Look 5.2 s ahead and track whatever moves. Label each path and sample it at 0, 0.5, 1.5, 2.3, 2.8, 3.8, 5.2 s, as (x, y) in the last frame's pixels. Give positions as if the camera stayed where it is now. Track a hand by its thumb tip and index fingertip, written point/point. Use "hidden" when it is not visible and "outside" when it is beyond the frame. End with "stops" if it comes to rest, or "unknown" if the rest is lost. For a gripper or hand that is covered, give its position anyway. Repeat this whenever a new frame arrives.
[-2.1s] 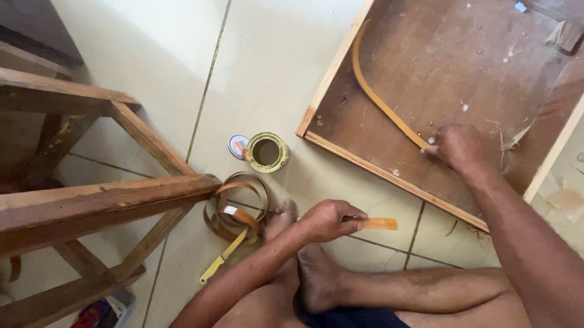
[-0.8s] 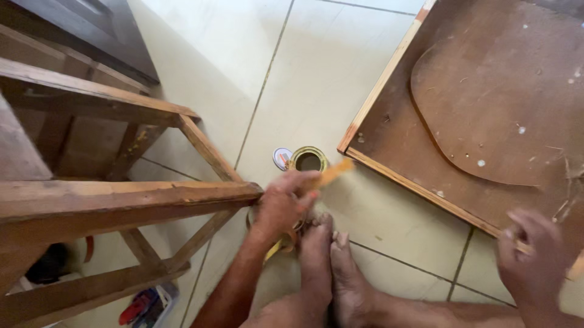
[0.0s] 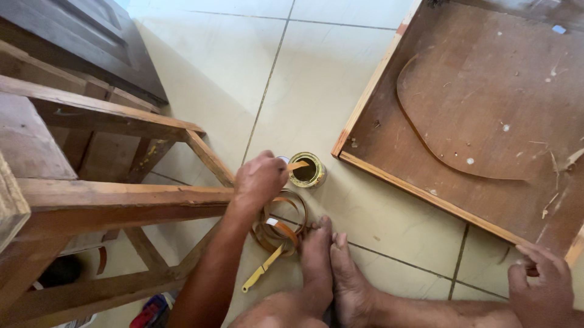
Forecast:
short orange edge-banding strip: (296, 166) (288, 176) (298, 178) (333, 167) (333, 172) (350, 177) (336, 158)
left hand: (283, 172)/(281, 174) (274, 184)/(276, 186) (288, 193)/(285, 187) (326, 180)/(322, 180) (327, 186)/(324, 182) (343, 196)/(341, 186) (328, 175)/(326, 172)

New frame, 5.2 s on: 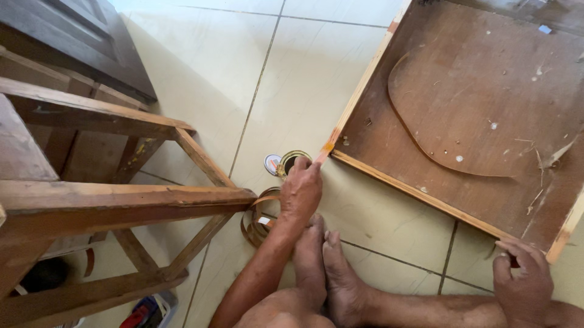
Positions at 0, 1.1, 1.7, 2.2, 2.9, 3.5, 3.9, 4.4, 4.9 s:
short orange edge-banding strip: (324, 153) (331, 166) (333, 164) (350, 173) (358, 179) (345, 177) (364, 197) (342, 174) (356, 195)
wooden drawer: (479, 109) (479, 109) (479, 109) (479, 109) (473, 109) (458, 111) stops
left hand: (317, 170)/(315, 167) (327, 188)/(325, 176) (331, 188)/(329, 174) (341, 193)/(344, 183) (349, 199)/(351, 190) (335, 191)/(338, 183) (348, 206)/(351, 195) (337, 195)/(338, 178) (349, 209)/(352, 193)
right hand: (506, 255)/(501, 249) (505, 254)/(500, 248) (506, 254)/(499, 245) (508, 252)/(507, 243) (539, 256)/(555, 244) (508, 251)/(540, 235) stops

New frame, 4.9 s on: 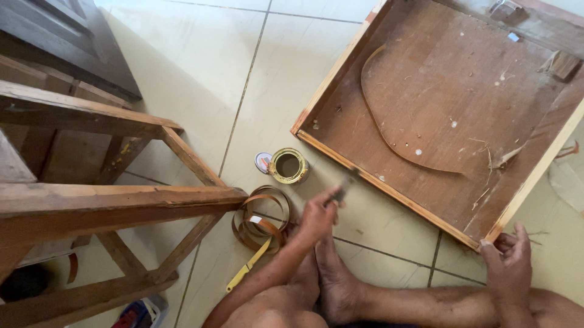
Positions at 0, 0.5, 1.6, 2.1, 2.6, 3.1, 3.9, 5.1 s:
short orange edge-banding strip: (343, 190) (345, 187) (272, 169) (269, 175) (274, 175) (342, 186) (381, 211) (348, 190)
wooden drawer: (443, 107) (446, 104) (443, 106) (438, 105) (438, 107) (442, 108) (441, 109) (425, 115)
left hand: (337, 203)/(340, 187) (331, 201)/(335, 186) (255, 176)/(258, 169) (259, 188)/(260, 181) (267, 193)/(271, 190) (329, 200)/(332, 202) (368, 220)/(366, 223) (340, 204)/(342, 207)
right hand: (486, 242)/(516, 227) (492, 240)/(523, 226) (485, 240)/(514, 225) (481, 238)/(506, 222) (480, 239)/(504, 223) (479, 241)/(505, 222) (478, 240)/(504, 221) (456, 253)/(464, 232)

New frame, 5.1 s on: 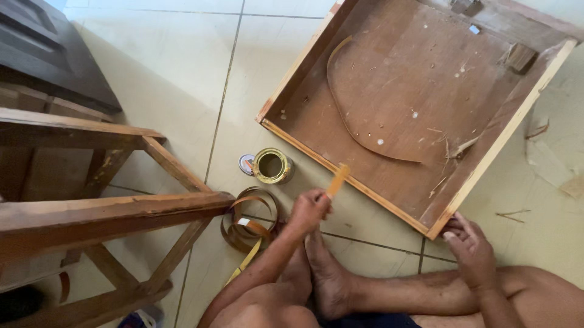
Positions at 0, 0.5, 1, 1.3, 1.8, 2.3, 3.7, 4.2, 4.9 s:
short orange edge-banding strip: (337, 181) (334, 192) (318, 181) (321, 183) (316, 180) (273, 174) (252, 173) (308, 184) (342, 202)
left hand: (330, 196)/(332, 199) (327, 205)/(328, 210) (310, 193)/(309, 188) (312, 197)/(308, 186) (314, 198)/(309, 186) (271, 185)/(265, 174) (248, 190)/(251, 185) (292, 199)/(295, 193) (322, 208)/(324, 206)
right hand: (447, 235)/(454, 213) (440, 241)/(446, 213) stops

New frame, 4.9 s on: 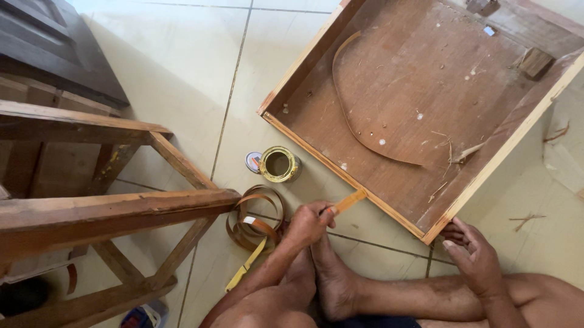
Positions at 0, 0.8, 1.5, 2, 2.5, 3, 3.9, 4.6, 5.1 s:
short orange edge-banding strip: (349, 201) (346, 194) (348, 202) (322, 183) (314, 168) (326, 178) (337, 175) (351, 154) (261, 158)
wooden drawer: (413, 99) (412, 99) (409, 99) (411, 100) (411, 94) (410, 94) (410, 98) (440, 100) (439, 94)
left hand: (328, 207)/(330, 205) (331, 203)/(333, 205) (335, 209)/(336, 208) (316, 197)/(319, 196) (306, 183)/(311, 183) (319, 192)/(323, 193) (327, 190)/(334, 188) (339, 166)/(344, 157) (248, 164)/(244, 159)
right hand: (447, 243)/(453, 215) (446, 243)/(452, 214) (445, 242)/(451, 215) (445, 243)/(451, 216) (449, 240)/(453, 212) (449, 238)/(454, 211) (447, 231)/(441, 205) (441, 232)/(443, 211) (441, 228)/(445, 200)

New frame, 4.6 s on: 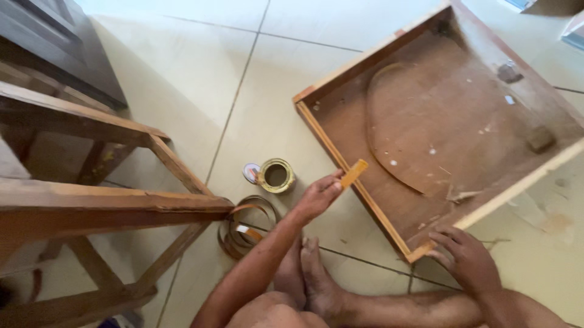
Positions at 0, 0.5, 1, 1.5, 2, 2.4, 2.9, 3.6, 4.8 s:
short orange edge-banding strip: (352, 174) (268, 169) (270, 176) (257, 176) (264, 180) (295, 193) (336, 210) (373, 225) (368, 214)
left hand: (341, 184)/(345, 176) (256, 173)/(252, 168) (258, 169)/(260, 171) (249, 191)/(241, 182) (253, 192)/(256, 190) (257, 202)/(257, 190) (322, 218)/(323, 217) (358, 230)/(356, 235) (353, 227)/(357, 216)

